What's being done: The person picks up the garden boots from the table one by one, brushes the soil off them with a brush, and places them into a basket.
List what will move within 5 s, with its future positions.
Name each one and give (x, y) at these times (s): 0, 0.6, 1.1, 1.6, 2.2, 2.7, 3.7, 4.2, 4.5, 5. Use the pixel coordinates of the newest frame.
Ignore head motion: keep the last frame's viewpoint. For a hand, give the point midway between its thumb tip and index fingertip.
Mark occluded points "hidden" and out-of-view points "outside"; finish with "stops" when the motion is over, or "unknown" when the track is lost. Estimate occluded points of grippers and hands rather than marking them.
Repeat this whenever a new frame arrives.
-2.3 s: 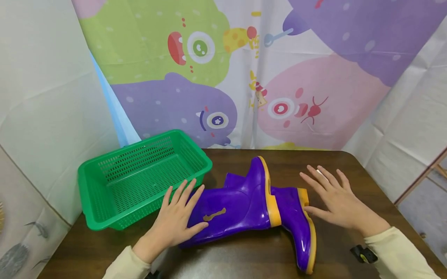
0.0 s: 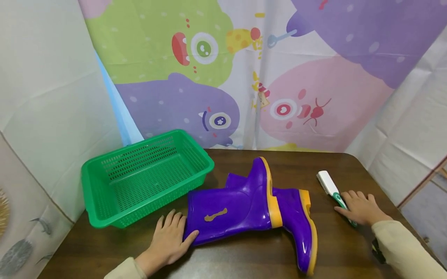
purple rubber boot with yellow sole: (238, 208) (238, 208) (238, 208) (238, 208) (237, 208) (236, 208) (239, 206) (240, 205) (241, 205) (245, 202)
white brush with green handle: (335, 192) (335, 192) (335, 189) (337, 189) (338, 188) (339, 184) (342, 176) hidden hidden (344, 173)
left hand: (192, 220) (194, 218) (194, 218) (191, 218) (190, 214) (188, 212) (192, 206) (191, 202) (194, 200) (199, 195)
right hand: (329, 199) (330, 198) (334, 198) (336, 197) (333, 195) (333, 193) (329, 185) (322, 185) (319, 185) (316, 185)

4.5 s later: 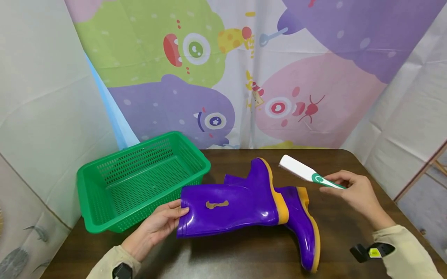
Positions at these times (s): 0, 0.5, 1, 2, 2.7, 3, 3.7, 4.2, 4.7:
purple rubber boot with yellow sole: (238, 205) (242, 202) (244, 196) (246, 188) (243, 189) stops
white brush with green handle: (312, 175) (308, 175) (304, 174) (284, 170) (260, 173) (248, 172) (247, 177) (259, 178) (271, 171)
left hand: (191, 201) (195, 196) (200, 183) (207, 163) stops
right hand: (315, 182) (312, 182) (308, 181) (292, 179) (269, 179) (258, 179) (257, 182) (267, 183) (278, 176)

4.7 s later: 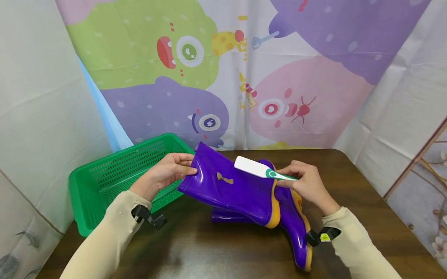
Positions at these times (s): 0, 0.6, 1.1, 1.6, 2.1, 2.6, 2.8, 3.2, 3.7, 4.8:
white brush with green handle: (265, 171) (246, 170) (243, 178) (251, 179) (259, 179) (259, 174) (250, 183) (238, 187) (227, 189) (253, 197)
left hand: (200, 165) (201, 167) (199, 167) (199, 168) (198, 169) (198, 171) stops
right hand: (271, 176) (255, 174) (251, 181) (258, 182) (266, 183) (266, 182) (258, 191) (246, 200) (234, 202) (259, 207)

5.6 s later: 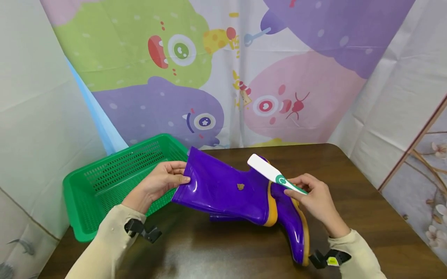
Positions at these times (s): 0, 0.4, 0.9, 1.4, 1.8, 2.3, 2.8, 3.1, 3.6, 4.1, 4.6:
white brush with green handle: (275, 175) (264, 182) (257, 194) (265, 182) (283, 169) (291, 164) (283, 161) (278, 162) (267, 177) (266, 189) (280, 182)
left hand: (192, 174) (192, 174) (191, 175) (190, 175) (190, 176) (190, 176) (189, 175) (189, 173) (191, 168) (190, 167) (198, 159)
right hand: (280, 185) (270, 188) (264, 197) (271, 185) (287, 175) (294, 170) (288, 168) (284, 169) (274, 181) (273, 192) (284, 186)

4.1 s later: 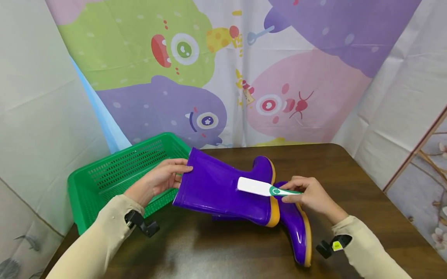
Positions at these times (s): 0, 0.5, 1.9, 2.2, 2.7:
purple rubber boot with yellow sole: (233, 192) (237, 188) (227, 160) (222, 156) (209, 157)
white brush with green handle: (269, 189) (283, 182) (297, 169) stops
left hand: (193, 166) (200, 159) (224, 126) (215, 118) (207, 113)
right hand: (275, 192) (287, 186) (299, 176) stops

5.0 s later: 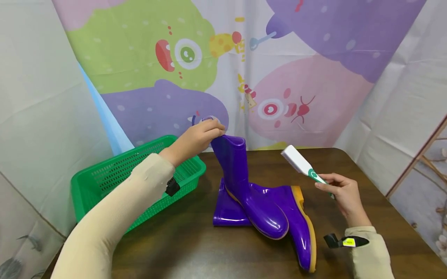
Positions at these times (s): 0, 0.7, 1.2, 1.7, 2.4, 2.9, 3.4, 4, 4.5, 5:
purple rubber boot with yellow sole: (242, 184) (236, 192) (229, 195) (222, 200) (220, 202) stops
white brush with green handle: (308, 170) (301, 173) (289, 179) (276, 181) (264, 182) (253, 185) (231, 188) (220, 190) (224, 193) (230, 189)
left hand: (219, 135) (193, 155) (175, 173) (168, 188) (165, 193) stops
right hand: (309, 177) (302, 180) (293, 184) (282, 185) (270, 186) (261, 187) (242, 191) (231, 194) (233, 198) (239, 193)

